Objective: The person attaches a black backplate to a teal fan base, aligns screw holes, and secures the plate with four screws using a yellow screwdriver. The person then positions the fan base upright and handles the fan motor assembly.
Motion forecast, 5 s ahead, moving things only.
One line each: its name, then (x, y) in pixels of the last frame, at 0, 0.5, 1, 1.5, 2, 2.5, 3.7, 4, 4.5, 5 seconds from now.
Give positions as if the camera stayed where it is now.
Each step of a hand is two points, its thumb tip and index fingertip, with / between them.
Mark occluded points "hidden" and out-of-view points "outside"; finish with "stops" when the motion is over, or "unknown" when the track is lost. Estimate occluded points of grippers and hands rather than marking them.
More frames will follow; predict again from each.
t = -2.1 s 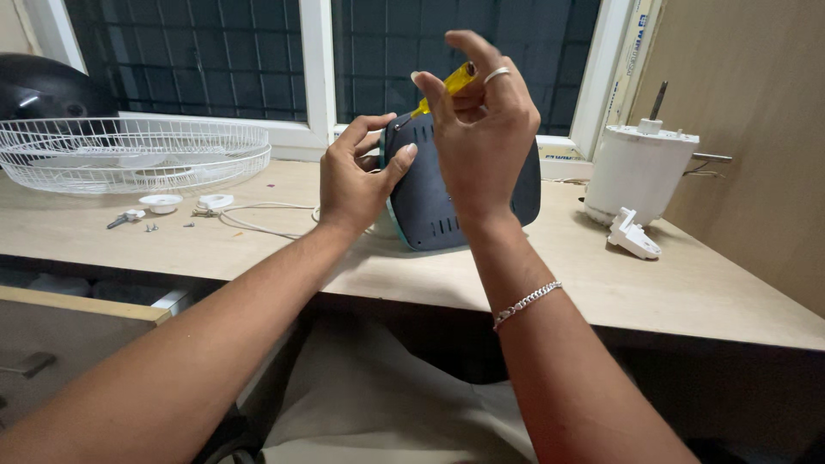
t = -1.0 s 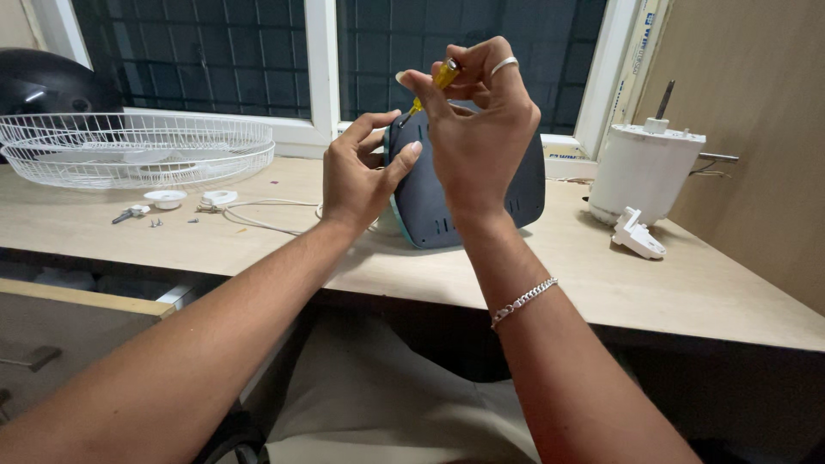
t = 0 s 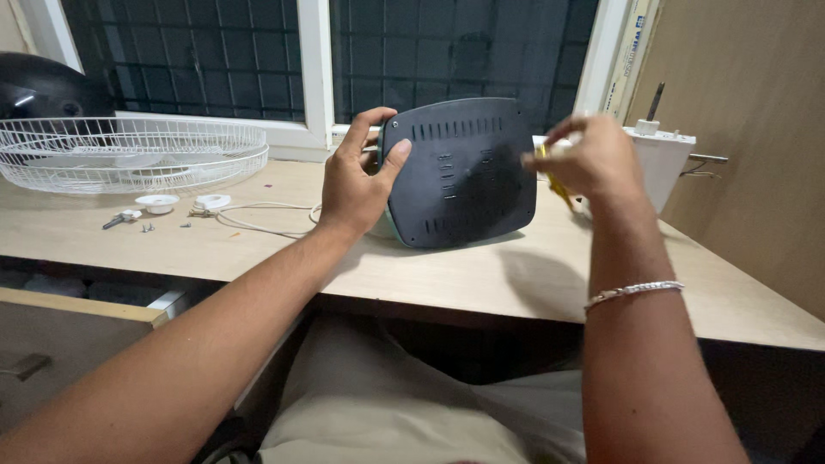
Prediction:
yellow screwdriver: (556, 184) (602, 241) (603, 261) stops
left hand: (407, 147)/(396, 114) (395, 139)/(392, 112) (391, 135)/(392, 114) (410, 149)/(392, 113) (409, 157)/(382, 101) (386, 151)/(377, 127) (319, 180)/(323, 176) (175, 201)/(179, 188) (189, 226)/(173, 226) (250, 204)/(245, 201)
right hand: (527, 165)/(550, 150) (556, 237)/(562, 228) (540, 222)/(564, 217) (475, 203)/(505, 200) (475, 203)/(498, 197) (496, 140)/(515, 130) (324, 172)/(328, 173) (250, 244)/(246, 222) (241, 254)/(219, 235) (282, 248)/(282, 247)

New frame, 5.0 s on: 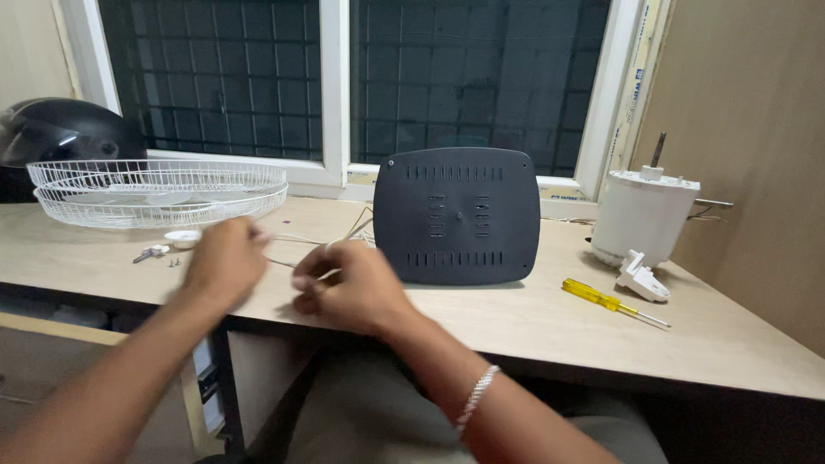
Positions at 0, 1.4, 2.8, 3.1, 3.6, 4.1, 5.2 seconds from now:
teal fan base with black backplate: (456, 215) (456, 215) (455, 216) (456, 216) (461, 215) (472, 216) (473, 217)
left hand: (267, 243)/(261, 240) (360, 246)/(357, 234) (385, 248)/(382, 249) (387, 247)/(384, 248) (392, 250)/(386, 249) (407, 253)/(402, 251) (407, 258)/(400, 254)
right hand: (298, 286)/(298, 284) (412, 296)/(409, 290) (390, 309)/(386, 300) (388, 310)/(377, 307) (416, 278)/(419, 277) (424, 273)/(425, 272) (419, 276)/(434, 274)

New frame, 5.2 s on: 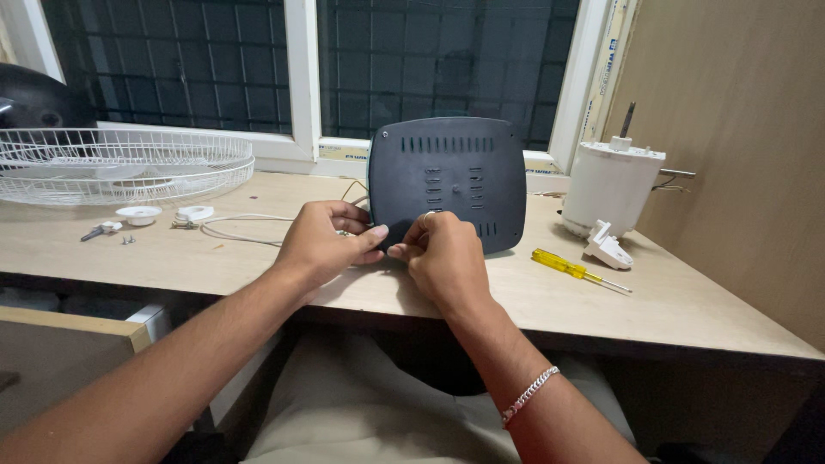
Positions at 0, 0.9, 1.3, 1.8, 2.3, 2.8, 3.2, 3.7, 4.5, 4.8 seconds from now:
yellow screwdriver: (576, 271) (576, 271) (576, 271) (522, 233) (472, 199) (422, 239) (425, 245) stops
teal fan base with black backplate: (449, 188) (450, 186) (448, 188) (445, 188) (439, 190) (417, 184) stops
small silver screw: hidden (393, 248) (396, 248) (396, 251) (383, 246) (370, 241) (377, 242) stops
left hand: (380, 231)/(374, 227) (384, 249)/(371, 218) (384, 246)/(371, 231) (394, 262)/(396, 248) (385, 262)/(385, 248) (370, 251)/(368, 240) (377, 252)/(373, 241) stops
right hand: (393, 249)/(408, 247) (398, 248)/(412, 248) (500, 230)/(515, 210) (522, 263)/(513, 246) (478, 184)/(490, 190) (417, 239)/(430, 235) (416, 245)/(427, 240) (417, 242)/(428, 235) (411, 244)/(423, 233) (408, 238)/(427, 240)

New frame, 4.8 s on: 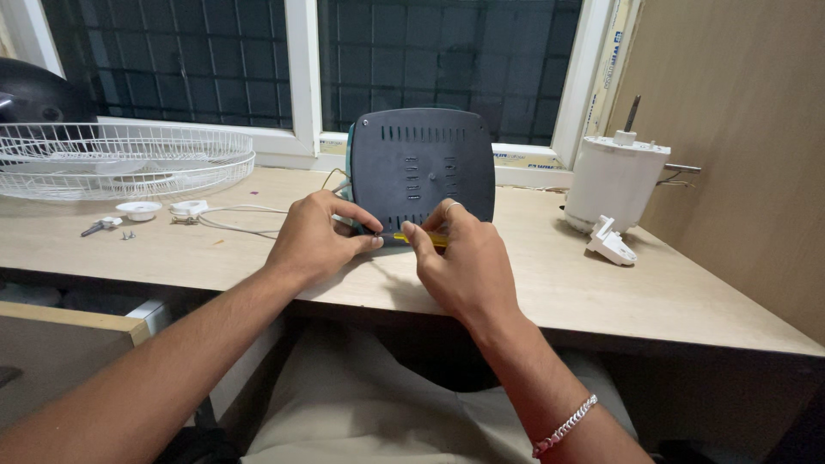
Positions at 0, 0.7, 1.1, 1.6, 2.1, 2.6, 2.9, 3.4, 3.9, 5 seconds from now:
left hand: (379, 246)/(374, 235) (378, 248)/(374, 237) (380, 250)/(376, 236) (379, 247)/(375, 235) (378, 245)/(375, 233) (377, 246)/(374, 233) (377, 246)/(374, 234) (375, 246)/(375, 232) (375, 245)/(374, 233) (367, 201)/(351, 209)

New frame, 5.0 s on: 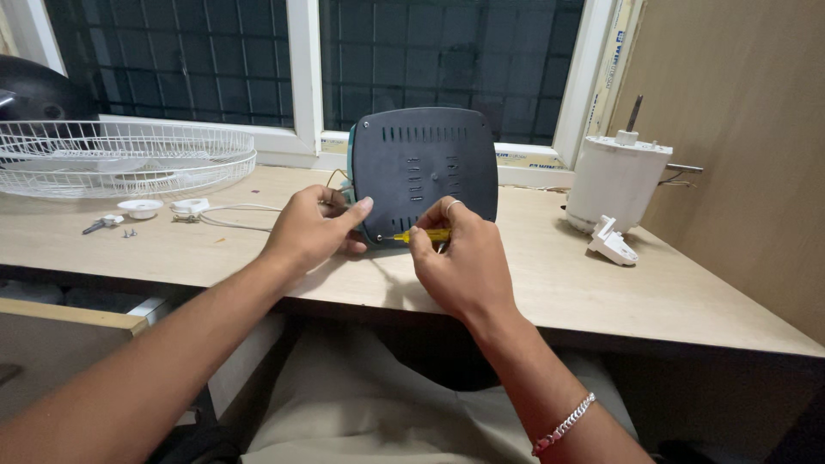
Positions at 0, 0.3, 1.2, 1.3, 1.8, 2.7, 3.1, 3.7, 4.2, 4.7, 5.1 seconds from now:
yellow screwdriver: (428, 236) (425, 236) (425, 239) (427, 244) (427, 243) (423, 241) (422, 244) (419, 244) stops
left hand: (368, 199)/(352, 206) (364, 199)/(364, 220) (364, 200)/(364, 227) stops
right hand: (418, 229)/(421, 228) (412, 226)/(415, 229) (409, 234)/(418, 233) (411, 233)/(420, 232) (407, 235)/(415, 239) (406, 242)/(408, 235) (403, 234)/(408, 228) (399, 246)/(407, 237) (395, 239)/(402, 242) (395, 243)/(412, 241) (393, 243)/(409, 245)

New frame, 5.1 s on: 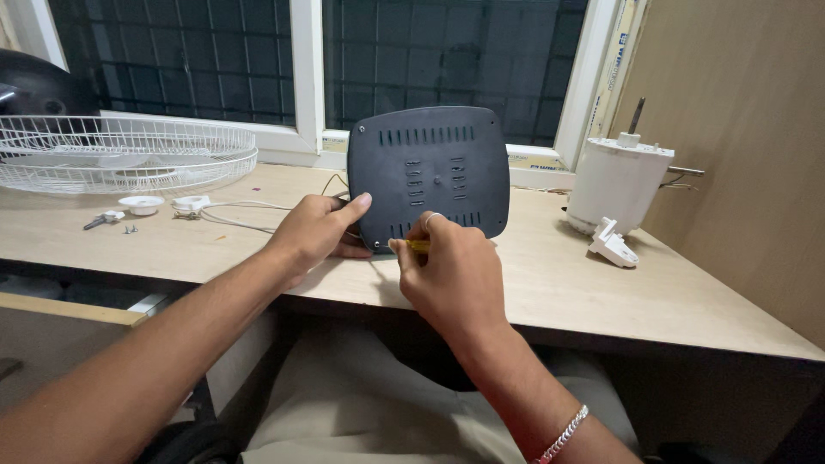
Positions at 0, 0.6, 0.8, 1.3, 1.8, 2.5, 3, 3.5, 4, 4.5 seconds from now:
yellow screwdriver: (418, 245) (422, 248) (433, 240) (555, 238) (541, 253) (539, 256) (538, 257) (523, 256) (505, 254) (505, 254)
teal fan base with black backplate: (429, 179) (431, 178) (431, 178) (423, 177) (423, 178) (412, 169) (423, 169) (413, 169) stops
small silver screw: (376, 244) (375, 243) (375, 241) hidden hidden hidden (332, 156) (326, 121) (355, 97) (352, 96)
left hand: (366, 195)/(369, 227) (365, 194)/(371, 225) (363, 190)/(372, 221) (369, 231)/(350, 214) (359, 231)/(347, 209) (318, 165)/(314, 176) (377, 200)/(321, 144) (341, 176)/(311, 157) (359, 194)/(341, 149) (342, 201)/(335, 188)
right hand: (397, 242)/(412, 244) (400, 231)/(417, 248) (411, 220)/(424, 234) (552, 240)/(554, 227) (518, 260)/(533, 249) (493, 265)/(533, 256) (492, 265)/(531, 259) (478, 233)/(531, 188) (464, 248)/(477, 232) (454, 241)/(480, 204)

